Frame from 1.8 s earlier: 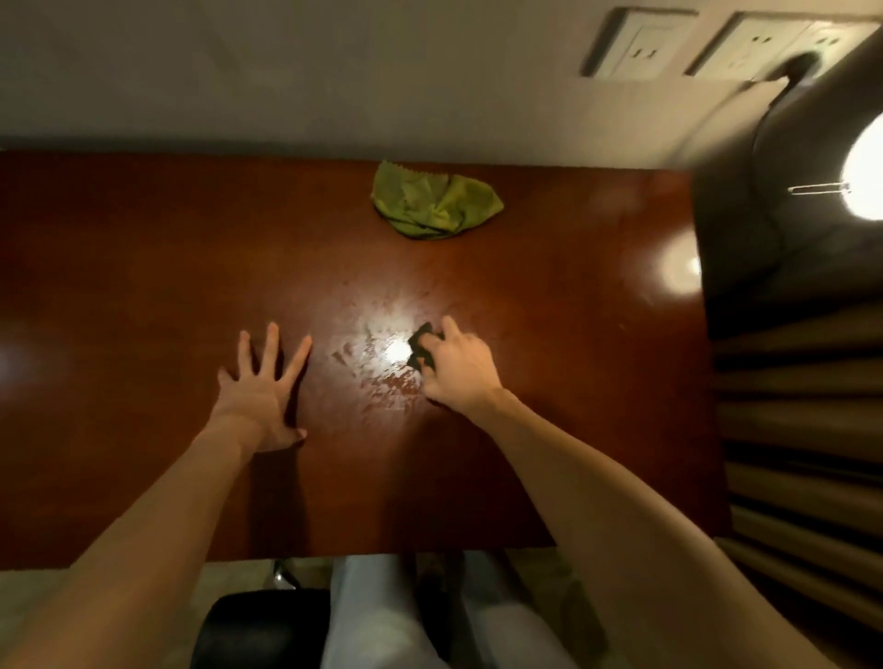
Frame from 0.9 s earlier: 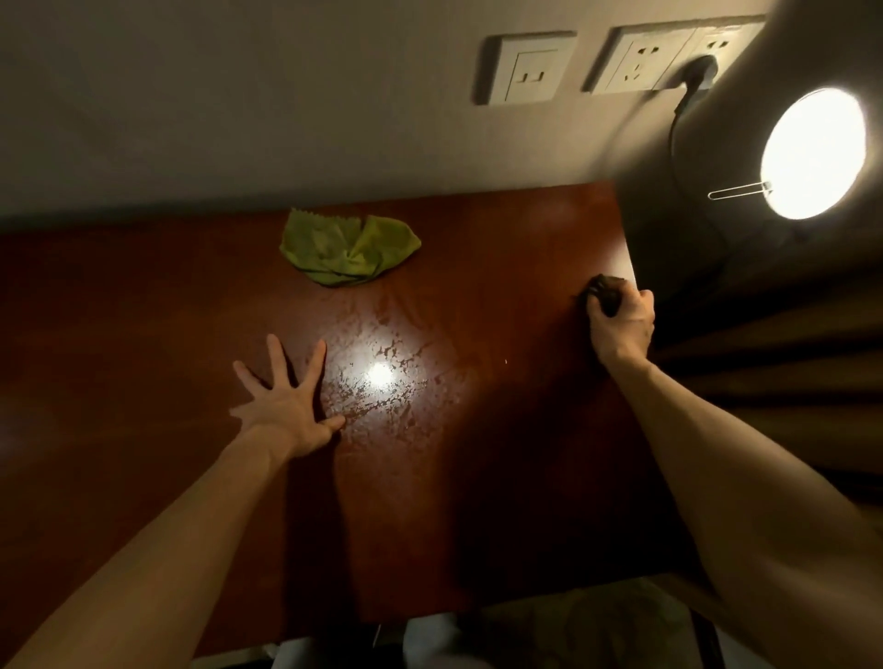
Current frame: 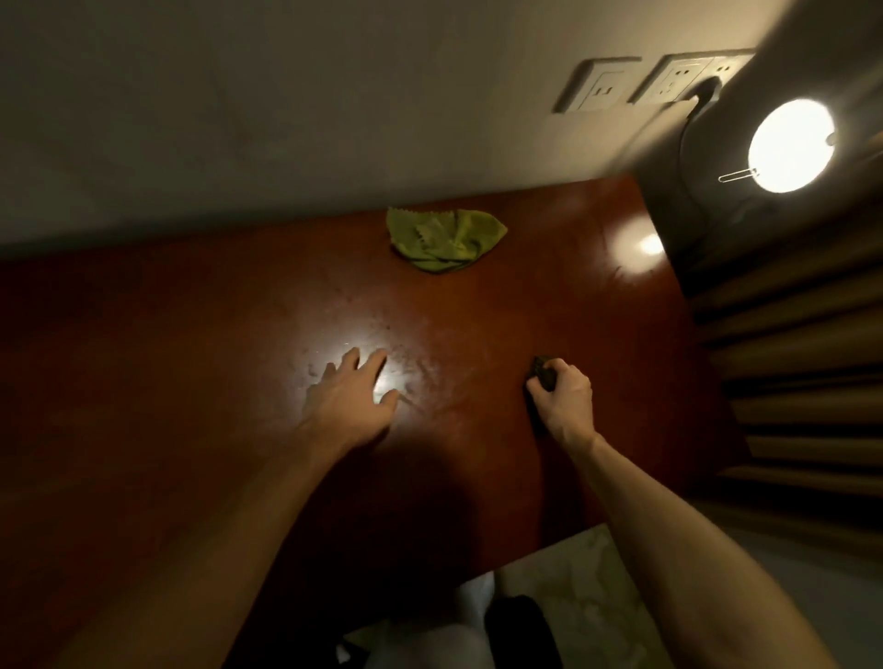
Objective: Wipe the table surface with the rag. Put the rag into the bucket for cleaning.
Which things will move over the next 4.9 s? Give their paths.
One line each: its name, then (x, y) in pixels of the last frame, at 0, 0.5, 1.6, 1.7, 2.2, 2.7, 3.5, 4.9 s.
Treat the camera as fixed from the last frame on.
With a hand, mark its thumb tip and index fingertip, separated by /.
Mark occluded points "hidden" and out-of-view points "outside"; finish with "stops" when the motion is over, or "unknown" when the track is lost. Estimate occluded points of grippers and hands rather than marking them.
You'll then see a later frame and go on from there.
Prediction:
dark brown rag: (544, 374) (281, 455) (292, 418) (247, 477) (327, 474) (204, 599) (1, 591) outside
left hand: (398, 390)/(383, 346) (260, 420)/(279, 375) (206, 454)/(223, 398) (200, 457)/(219, 406) (118, 567)/(112, 503) (107, 577)/(106, 513) outside outside
right hand: (529, 378)/(542, 369) (267, 480)/(281, 454) (293, 448)/(294, 422) (251, 503)/(251, 472) (317, 493)/(328, 469) (202, 647)/(208, 611) (10, 625)/(8, 596) outside

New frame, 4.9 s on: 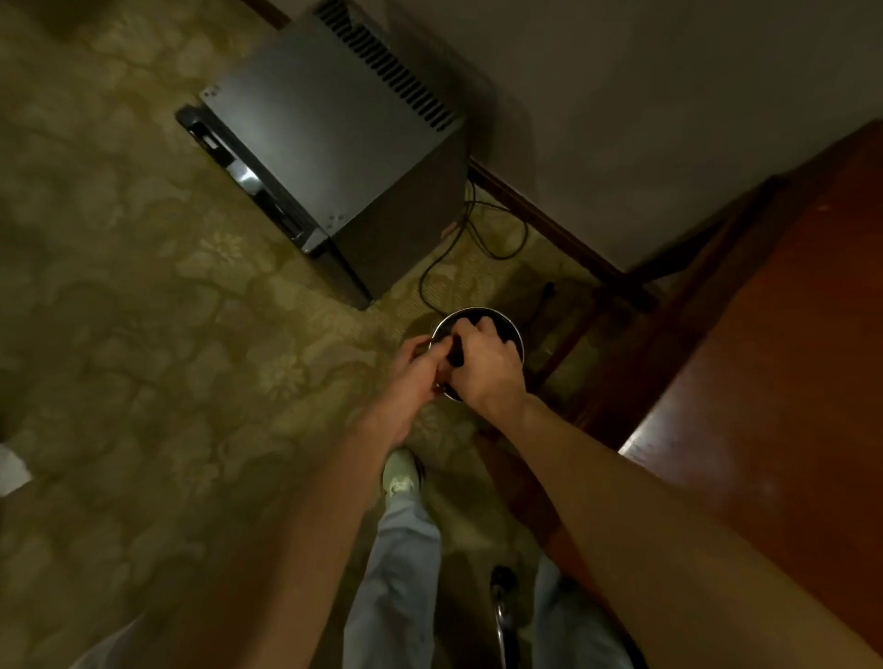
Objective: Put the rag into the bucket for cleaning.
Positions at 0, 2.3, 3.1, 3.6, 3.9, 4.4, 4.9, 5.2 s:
dark brown rag: (454, 352) (470, 361) (473, 362) (472, 356) (483, 355) (473, 359) (476, 371) (468, 363)
left hand: (450, 341)/(441, 338) (477, 370)/(478, 360) (467, 364)/(460, 356) (470, 352)/(462, 350) (492, 354)/(487, 351) (453, 373)/(454, 355) (476, 377)/(469, 378) (456, 347)/(461, 365)
right hand: (445, 368)/(453, 345) (478, 365)/(480, 345) (485, 372)/(488, 361) (495, 365)/(502, 359) (484, 354)/(479, 356) (489, 369)/(490, 366) (496, 359)/(503, 352) (478, 356)/(482, 359)

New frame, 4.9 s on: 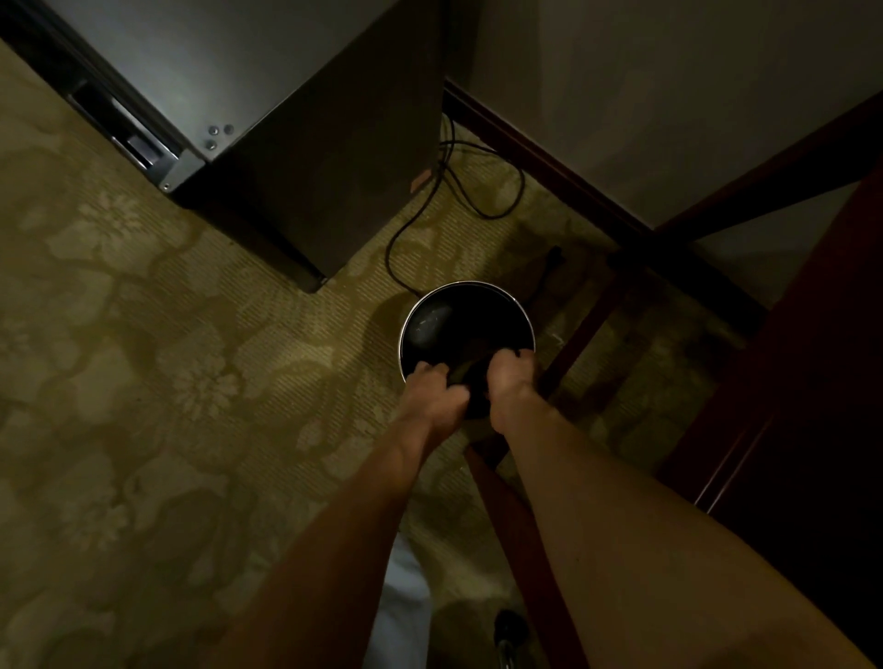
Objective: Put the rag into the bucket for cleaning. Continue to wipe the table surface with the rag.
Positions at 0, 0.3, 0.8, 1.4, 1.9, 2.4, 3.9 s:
dark brown rag: (469, 375) (456, 364) (464, 349) outside hidden hidden hidden
left hand: (470, 385)/(459, 385) (439, 341)/(446, 366) (450, 324)/(466, 334) unknown
right hand: (498, 356)/(507, 344) (473, 355)/(478, 357) (492, 337)/(493, 338) unknown

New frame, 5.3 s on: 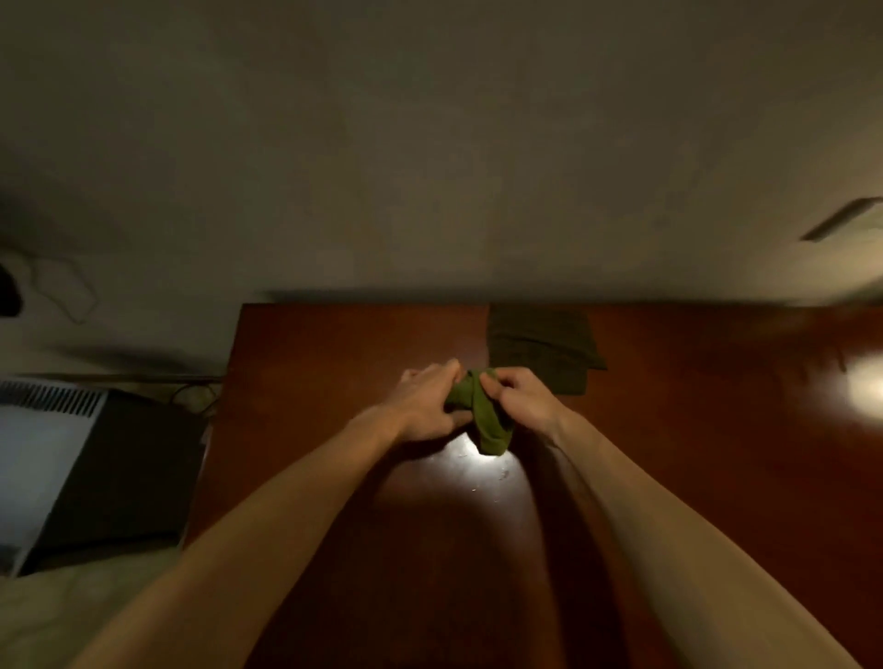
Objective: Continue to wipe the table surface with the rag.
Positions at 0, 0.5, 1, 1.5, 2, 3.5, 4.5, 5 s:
green cloth: (483, 410) (327, 475) (323, 466) (349, 451) (342, 476) (350, 460) (358, 495) (366, 469)
left hand: (472, 413)/(457, 390) (310, 443)/(318, 412) (267, 423)/(258, 410) (327, 514)/(311, 461) (323, 470)/(317, 427) (344, 474)/(325, 430) (278, 559)/(269, 553) (336, 467)/(328, 430)
right hand: (480, 377)/(475, 396) (323, 450)/(349, 436) (336, 432)/(350, 424) (330, 479)/(347, 437) (360, 474)/(360, 430) (375, 457)/(403, 467) (417, 533)/(439, 513) (350, 479)/(366, 439)

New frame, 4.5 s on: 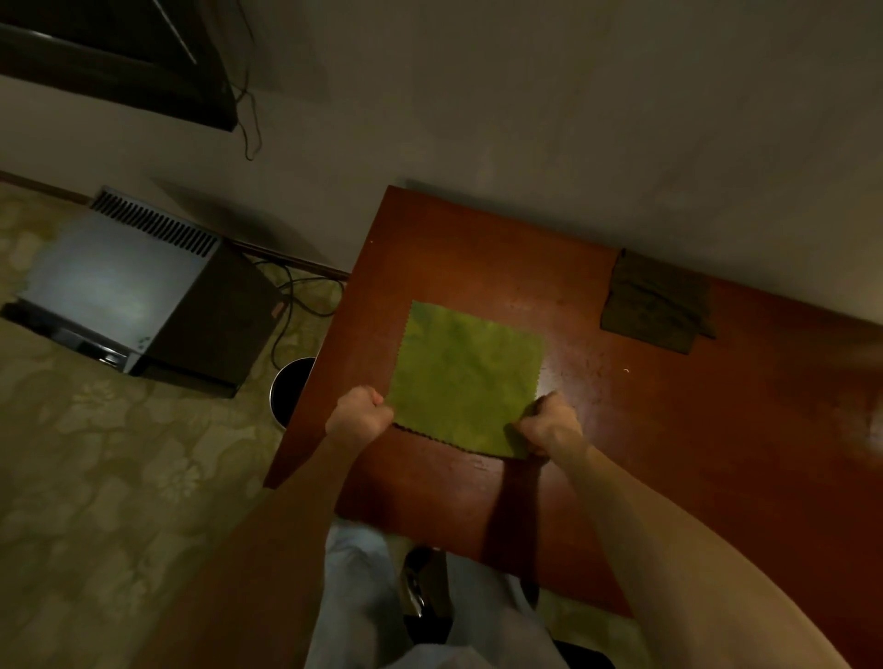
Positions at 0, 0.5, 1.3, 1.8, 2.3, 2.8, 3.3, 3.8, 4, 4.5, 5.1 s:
green cloth: (466, 381) (472, 361) (438, 234) (443, 268) (456, 291) (550, 285) (533, 407) (492, 443) (492, 408) (488, 260) (424, 262)
left hand: (389, 411)/(382, 405) (454, 351)/(451, 319) (418, 225)/(410, 199) (422, 263)/(417, 234) (437, 280)/(432, 258) (545, 273)/(544, 245) (527, 393)/(531, 358) (481, 430)/(486, 393) (480, 392)/(485, 357) (471, 248)/(471, 220) (395, 260)/(389, 235)
right hand: (517, 424)/(537, 414) (460, 366)/(478, 338) (432, 226)/(438, 205) (433, 268)/(439, 243) (445, 288)/(451, 263) (549, 283)/(561, 258) (525, 406)/(544, 377) (479, 446)/(500, 415) (480, 408)/(499, 380) (479, 257)/(485, 232) (404, 269)/(404, 240)

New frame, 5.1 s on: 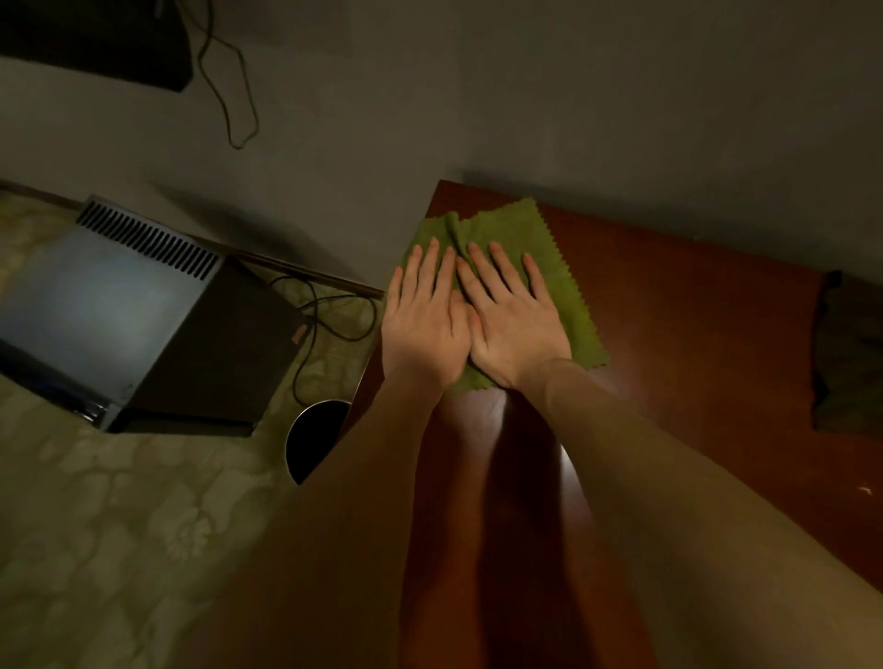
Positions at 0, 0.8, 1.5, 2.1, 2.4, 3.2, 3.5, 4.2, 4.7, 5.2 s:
green cloth: (497, 295) (406, 585) outside (837, 575) (854, 537) (603, 597) (622, 564) (609, 304) (487, 305) (445, 516)
left hand: (453, 294)/(442, 254) (377, 590)/(358, 522) outside/(679, 620) (824, 549)/(826, 478) (830, 516)/(833, 448) (572, 574)/(573, 508) (592, 521)/(602, 459) (569, 285)/(555, 244) (429, 313)/(411, 276) (400, 516)/(386, 455)
right hand: (466, 308)/(465, 261) (386, 603)/(389, 531) outside/(709, 648) (835, 564)/outside (831, 521)/outside (586, 585)/(623, 540) (603, 538)/(664, 500) (594, 284)/(622, 242) (446, 308)/(435, 264) (413, 513)/(419, 448)

